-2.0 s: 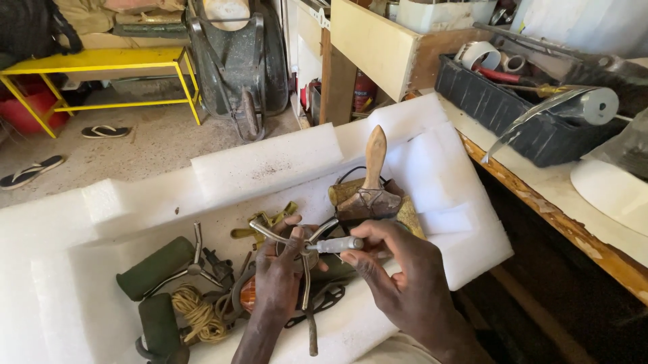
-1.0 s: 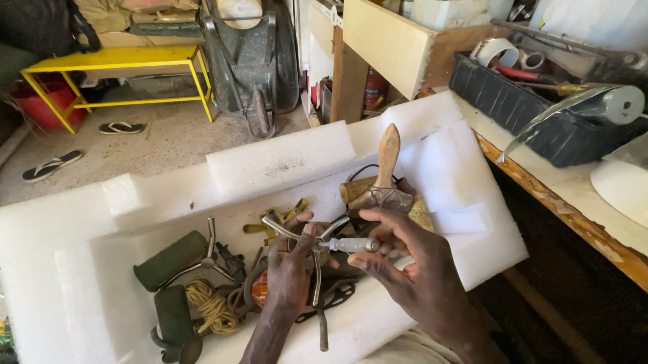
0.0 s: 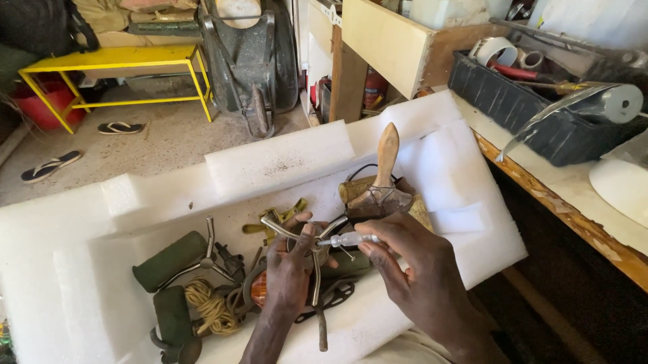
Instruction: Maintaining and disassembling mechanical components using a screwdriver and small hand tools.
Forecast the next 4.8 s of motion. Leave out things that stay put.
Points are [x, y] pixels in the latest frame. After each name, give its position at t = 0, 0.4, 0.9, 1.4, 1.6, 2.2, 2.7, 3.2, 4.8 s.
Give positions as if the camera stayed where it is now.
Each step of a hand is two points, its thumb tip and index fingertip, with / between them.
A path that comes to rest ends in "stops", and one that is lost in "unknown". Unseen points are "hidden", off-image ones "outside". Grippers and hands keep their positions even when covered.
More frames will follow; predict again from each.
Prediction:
clear-handled screwdriver: [346, 240] [344, 246] [344, 244] [349, 239] [354, 236] [346, 244] [342, 243] [342, 261] [343, 263]
shiny three-arm sprinkler head: [314, 245] [313, 244] [313, 243] [313, 245] [315, 245] [302, 242] [306, 243] [293, 242] outside
metal funnel-shaped cup: hidden hidden hidden hidden hidden [314, 250] [319, 263] [326, 283] [326, 283]
left hand: [310, 228]/[314, 216] [309, 226]/[314, 216] [311, 227]/[315, 216] [310, 228]/[313, 216] [311, 228]/[314, 217] [288, 225]/[304, 213] [289, 225]/[317, 227] [273, 221]/[301, 224] outside
right hand: [365, 247]/[357, 227] [358, 265]/[346, 236] [350, 259]/[356, 240] [349, 251]/[355, 231] [356, 241]/[373, 240] [329, 250]/[348, 257] [333, 258]/[332, 238] [342, 272]/[358, 272] [340, 276]/[353, 278]

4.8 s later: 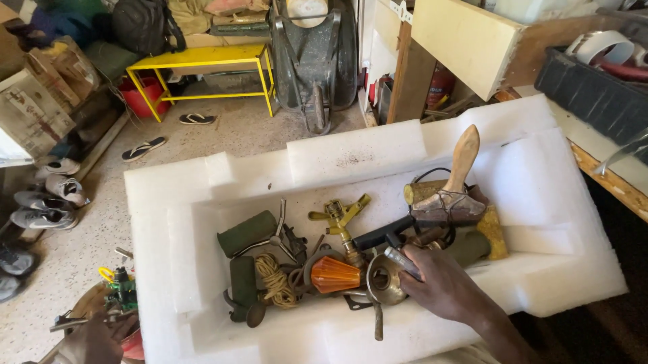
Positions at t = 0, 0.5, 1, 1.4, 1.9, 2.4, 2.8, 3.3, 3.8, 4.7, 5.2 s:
clear-handled screwdriver: [403, 263] [403, 265] [405, 265] [402, 264] [402, 263] [401, 263] [402, 265] [410, 258] [435, 240] [433, 209] [437, 227]
orange ribbed plastic cone: [333, 275] [333, 275] [333, 275] [348, 272] [345, 255] [352, 201] [398, 195] [394, 210] [383, 212] [382, 229] [374, 224]
metal funnel-shaped cup: [386, 279] [386, 279] [386, 279] [386, 279] [386, 279] [386, 279] [386, 279] [392, 278] [406, 249] [397, 204] [396, 205]
right hand: [399, 275]/[412, 279] [400, 276]/[415, 279] [400, 275]/[409, 279] [398, 277]/[407, 282] [400, 276]/[407, 275] [401, 278]/[410, 279] [404, 278]/[412, 278] [408, 270]/[422, 274] [416, 246]/[416, 241] [415, 208]/[413, 194] [425, 238]/[427, 237]

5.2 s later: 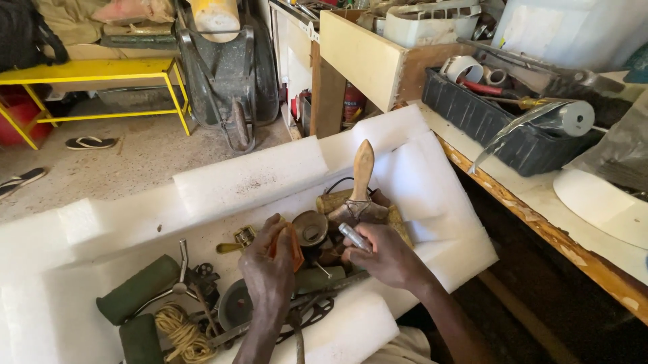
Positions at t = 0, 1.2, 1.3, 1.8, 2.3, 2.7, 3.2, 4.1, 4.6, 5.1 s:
clear-handled screwdriver: [355, 239] [335, 275] [318, 302] [373, 247] [331, 235] [329, 237] [391, 221] [354, 243] [345, 248] [342, 247]
orange ribbed plastic cone: [290, 249] [293, 248] [293, 248] [290, 250] [296, 264] stops
tarnished three-arm sprinkler head: [295, 320] [295, 320] [295, 320] [345, 262] [304, 231] [297, 236] [312, 238] [312, 236] [295, 234] [304, 224]
left hand: [284, 233]/[287, 222] [276, 234]/[280, 224] [276, 234]/[280, 223] [269, 233]/[271, 222] [282, 234]/[306, 234] [283, 231]/[304, 224] [300, 240]/[307, 229] [300, 237]/[305, 226] [302, 239]/[300, 222] [311, 239]/[304, 225]
right hand: [345, 251]/[347, 250] [336, 287]/[343, 288] [322, 311]/[326, 309] [360, 266]/[364, 268] [316, 242]/[313, 234] [313, 237]/[311, 228] [399, 203]/[383, 215] [342, 246]/[351, 238] [345, 261]/[341, 237] [324, 257]/[336, 266]

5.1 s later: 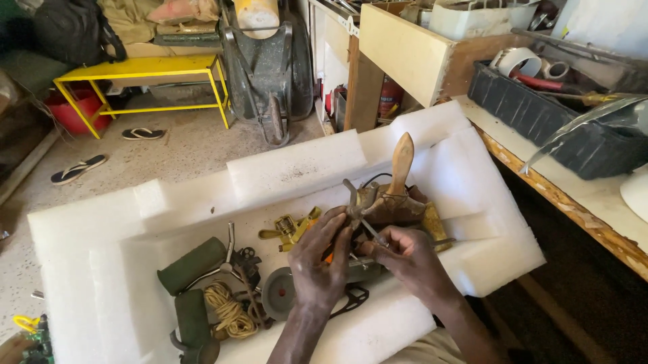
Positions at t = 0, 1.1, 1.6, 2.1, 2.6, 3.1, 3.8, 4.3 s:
clear-handled screwdriver: [380, 240] [370, 248] [366, 254] [358, 258] [357, 249] [345, 271] [354, 251] [347, 267]
tarnished three-arm sprinkler head: [353, 211] [354, 214] [353, 227] [323, 216] [286, 228] [300, 237] [310, 232] [308, 234]
left hand: [349, 230]/[343, 216] [336, 228]/[336, 212] [349, 229]/[354, 221] [326, 220]/[329, 199] [270, 225]/[301, 238] [287, 222]/[308, 223] [292, 217]/[322, 210] [289, 218]/[316, 208]
right hand: [361, 248]/[373, 259] [354, 255]/[365, 270] [354, 265]/[349, 273] [346, 269]/[350, 283] [357, 262]/[354, 235] [347, 275]/[342, 270] [357, 264]/[350, 259] [351, 270]/[344, 267]

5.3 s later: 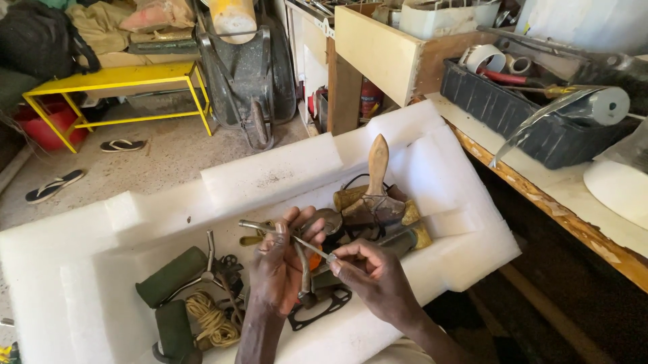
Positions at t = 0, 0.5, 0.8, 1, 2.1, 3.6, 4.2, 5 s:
clear-handled screwdriver: [330, 258] [330, 259] [335, 255] [333, 258] [330, 261] [332, 258] [346, 253] [368, 224]
tarnished three-arm sprinkler head: [292, 234] [289, 236] [290, 235] [289, 235] [289, 236] [288, 236] [291, 237] [304, 246]
left hand: [282, 227]/[298, 211] [273, 225]/[301, 211] [271, 226]/[300, 217] [271, 226]/[299, 218] [268, 225]/[295, 220] [271, 226]/[294, 211] [273, 230]/[295, 214] [280, 229]/[306, 211]
right hand: [333, 268]/[331, 254] [333, 269]/[333, 258] [336, 269]/[336, 256] [335, 271]/[335, 259] [333, 273]/[334, 264] [336, 267]/[333, 257] [348, 263]/[347, 250] [372, 240]/[379, 233]

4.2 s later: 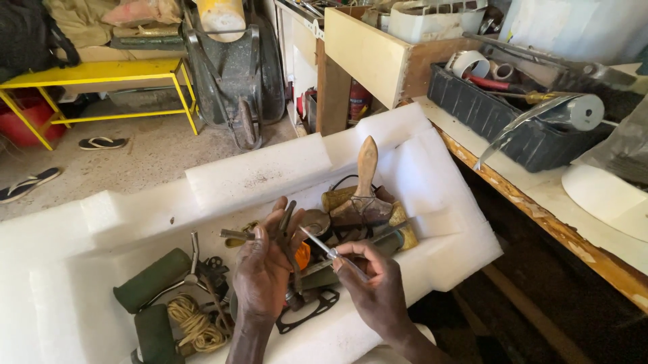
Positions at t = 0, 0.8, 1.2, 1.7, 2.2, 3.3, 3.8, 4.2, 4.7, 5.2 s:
clear-handled screwdriver: [334, 254] [356, 225] [341, 222] [345, 221] [331, 238] [339, 236] [332, 236] [324, 253] [333, 238] [333, 221]
tarnished three-arm sprinkler head: [278, 238] [292, 247] [292, 246] [293, 244] [291, 247] [294, 248] [297, 240] [299, 239] [295, 238] [300, 243]
left hand: [260, 231]/[282, 214] [267, 230]/[293, 212] [275, 232]/[296, 214] [274, 231]/[297, 219] [270, 230]/[293, 217] [275, 231]/[298, 222] [295, 238]/[302, 219] [299, 239]/[305, 223] [292, 237]/[297, 227] [295, 239]/[302, 228]
right hand: [336, 264]/[335, 251] [361, 241]/[367, 234] [346, 225]/[361, 190] [350, 223]/[358, 193] [333, 234]/[335, 212] [348, 236]/[351, 215] [339, 249]/[332, 219] [313, 269]/[318, 236] [345, 243]/[344, 223] [344, 214]/[344, 195]

